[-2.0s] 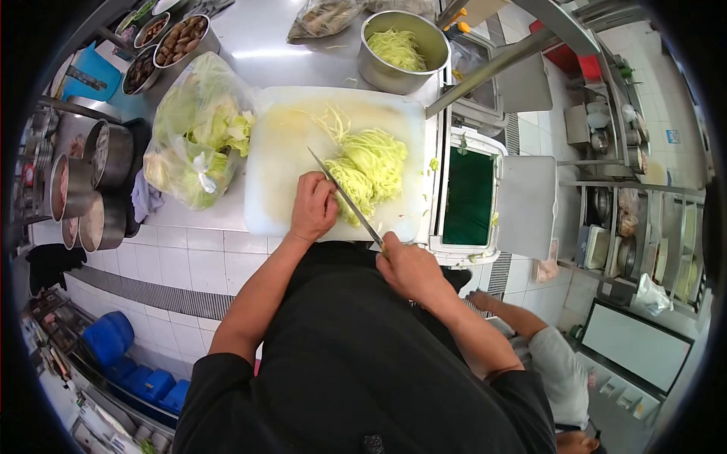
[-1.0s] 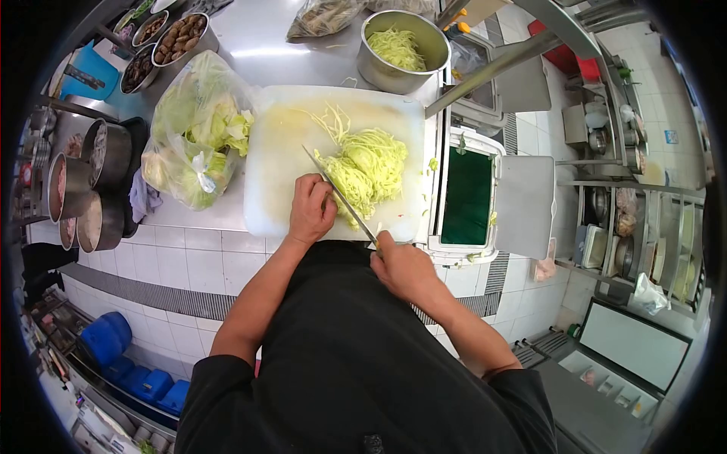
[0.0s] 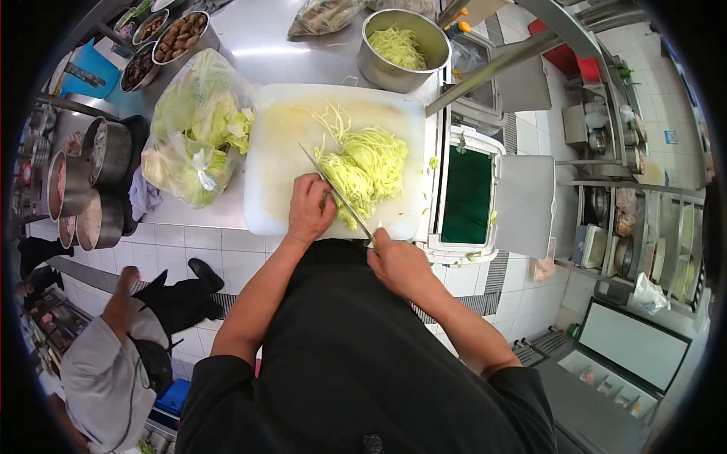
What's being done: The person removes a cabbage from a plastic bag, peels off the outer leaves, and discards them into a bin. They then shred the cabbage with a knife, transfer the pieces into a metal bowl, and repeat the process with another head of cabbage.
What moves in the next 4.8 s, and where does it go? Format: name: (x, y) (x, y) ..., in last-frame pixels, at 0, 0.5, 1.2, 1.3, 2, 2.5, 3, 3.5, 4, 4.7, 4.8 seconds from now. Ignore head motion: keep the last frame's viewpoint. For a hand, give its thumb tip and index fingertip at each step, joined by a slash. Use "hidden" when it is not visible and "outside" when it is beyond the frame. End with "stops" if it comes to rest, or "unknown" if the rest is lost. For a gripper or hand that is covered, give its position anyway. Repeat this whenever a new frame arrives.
kitchen knife with yellow handle: (342, 200) (341, 200) (321, 176) (325, 181) (335, 200) (328, 197) (332, 206) (335, 187) (338, 212) (422, 197) (420, 201)
left hand: (327, 195)/(328, 185) (327, 196)/(328, 186) (325, 200)/(324, 191) (325, 200)/(326, 191) (326, 199)/(325, 191) (325, 201)/(323, 193) (319, 203)/(318, 197) (319, 217)/(312, 197) (310, 211)/(307, 201) (367, 177)/(416, 155) (366, 180)/(407, 162)
right hand: (372, 253)/(381, 245) (372, 250)/(381, 242) (349, 222)/(358, 213) (355, 227)/(364, 219) (365, 247)/(374, 239) (359, 242)/(368, 235) (365, 252)/(374, 243) (362, 235)/(371, 225) (373, 259)/(382, 249) (418, 234)/(423, 232) (413, 236)/(419, 236)

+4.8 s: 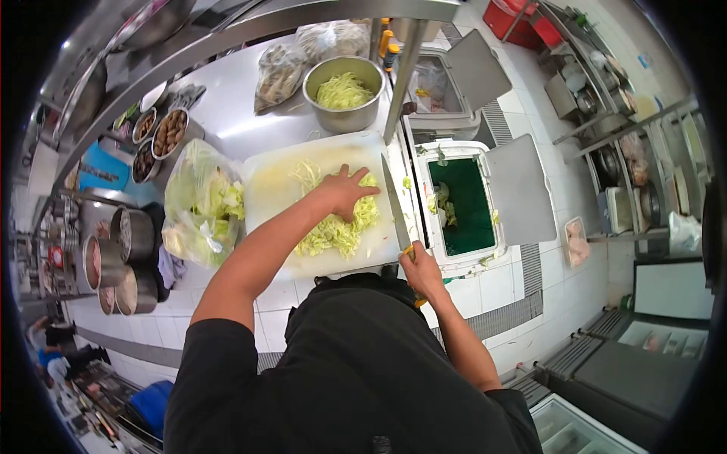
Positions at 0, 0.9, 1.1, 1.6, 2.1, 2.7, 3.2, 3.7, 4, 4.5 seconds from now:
kitchen knife with yellow handle: (400, 221) (399, 213) (400, 212) (398, 210) (357, 166) (373, 200) (388, 200) (331, 208) (375, 189) (377, 194)
large bunch of shredded cabbage: (359, 201) (333, 77) (346, 69) (343, 92) stops
small bunch of shredded cabbage: (332, 235) (332, 235) (332, 235) (332, 235) (325, 231) (326, 229) (326, 229) (321, 226) (335, 213) (309, 163)
left hand: (342, 217)/(376, 190) (339, 74)/(337, 52) (345, 43)/(337, 29) (322, 81)/(316, 86) (307, 209)/(306, 198) (301, 113)/(287, 102) (311, 106)/(304, 91) (345, 247)/(303, 206) (341, 229)/(333, 201) (318, 171)/(307, 149)
right hand: (400, 255)/(410, 254) (404, 245)/(409, 244) (405, 245)/(410, 243) (406, 245)/(413, 243) (383, 199)/(384, 187) (390, 240)/(395, 224) (402, 239)/(406, 220) (354, 244)/(356, 225) (383, 230)/(390, 213) (384, 230)/(388, 213)

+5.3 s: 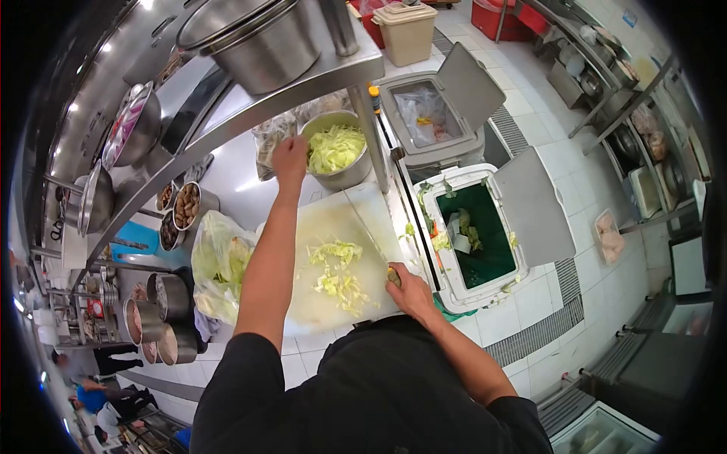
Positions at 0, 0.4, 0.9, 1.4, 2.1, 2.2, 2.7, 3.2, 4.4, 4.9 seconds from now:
kitchen knife with yellow handle: (376, 246) (366, 228) (398, 286) (334, 255) (368, 237) (380, 248) (367, 265) (340, 258) (381, 291) (392, 252)
cabbage chunk: hidden hidden hidden hidden hidden hidden hidden (236, 267) (330, 272) (319, 263)
outer cabbage leaves: hidden hidden hidden hidden hidden hidden hidden hidden (254, 277) (268, 308)
leftover cabbage shreds: (338, 276) (342, 278) (348, 293) (348, 283) (321, 142) hidden hidden hidden hidden hidden
left hand: (301, 136)/(301, 144) (321, 269)/(324, 262) (343, 291)/(343, 277) (361, 280)/(342, 263) (304, 114)/(309, 118) (305, 120)/(309, 121) (236, 258)/(233, 253) (239, 269)/(223, 257) (334, 275)/(337, 253) (316, 274)/(308, 248)
right hand: (390, 283)/(393, 266) (393, 262)/(389, 245) (411, 321)/(412, 315) (357, 330)/(360, 329) (384, 278)/(391, 266) (395, 291)/(403, 279) (386, 301)/(392, 287) (362, 295)/(367, 275) (405, 329)/(415, 319) (402, 289)/(412, 284)

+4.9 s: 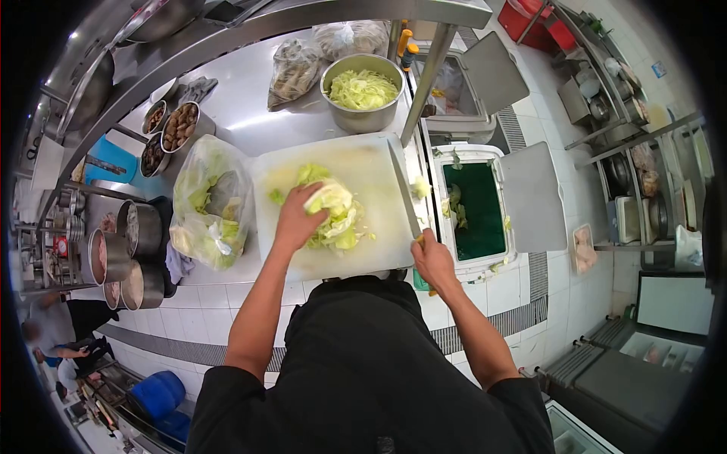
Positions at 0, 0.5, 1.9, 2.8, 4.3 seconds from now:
kitchen knife with yellow handle: (407, 204) (397, 210) (383, 200) stops
cabbage chunk: (329, 202) (257, 165) (329, 214) (336, 216) (345, 223)
outer cabbage leaves: (333, 229) (333, 229) (468, 183) hidden hidden
left hand: (324, 214)/(320, 184) (257, 177)/(248, 144) (331, 237)/(331, 209) (344, 224)/(332, 206) (344, 209)/(338, 208)
right hand: (412, 244)/(421, 241) (410, 249)/(418, 244) (454, 209)/(460, 197) (353, 236)/(352, 215) (406, 239)/(409, 218)

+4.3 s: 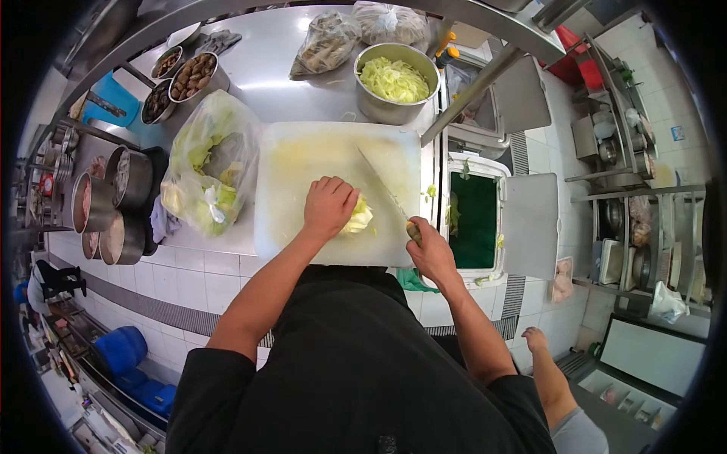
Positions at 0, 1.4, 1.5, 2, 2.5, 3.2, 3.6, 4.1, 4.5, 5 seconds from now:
kitchen knife with yellow handle: (393, 199) (387, 230) (385, 231) (377, 219) (354, 198) (368, 215) (381, 229) (366, 213) (353, 201) (350, 202)
left hand: (352, 197)/(347, 196) (347, 202)/(350, 195) (348, 202)/(351, 196) (347, 202)/(349, 196) (338, 201)/(340, 193) (346, 208)/(350, 199) (343, 208)/(347, 199) stops
right hand: (410, 241)/(415, 220) (412, 273)/(423, 265) (412, 278)/(423, 270) (403, 262)/(414, 254) (377, 239)/(385, 235) (390, 255)/(399, 249) (408, 275)/(419, 267) (392, 255)/(401, 246) (374, 240)/(383, 232) (372, 241)/(383, 234)

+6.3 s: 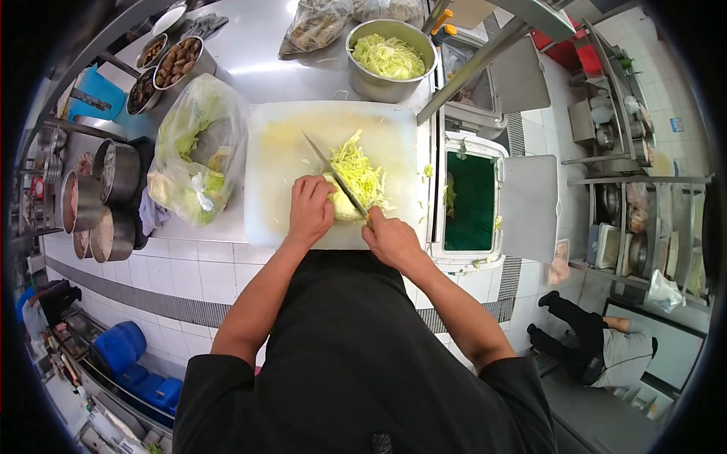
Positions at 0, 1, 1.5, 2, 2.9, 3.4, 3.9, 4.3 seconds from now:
kitchen knife with yellow handle: (345, 188) (346, 196) (349, 200) (358, 215) (337, 187) (331, 186) (331, 191) (349, 216)
right hand: (368, 229)/(378, 222) (370, 237)/(379, 228) (377, 247)/(385, 238) (392, 264)/(401, 253) (364, 227)/(374, 220) (356, 224)/(365, 216) (359, 235)/(368, 228) (379, 260)/(388, 250)

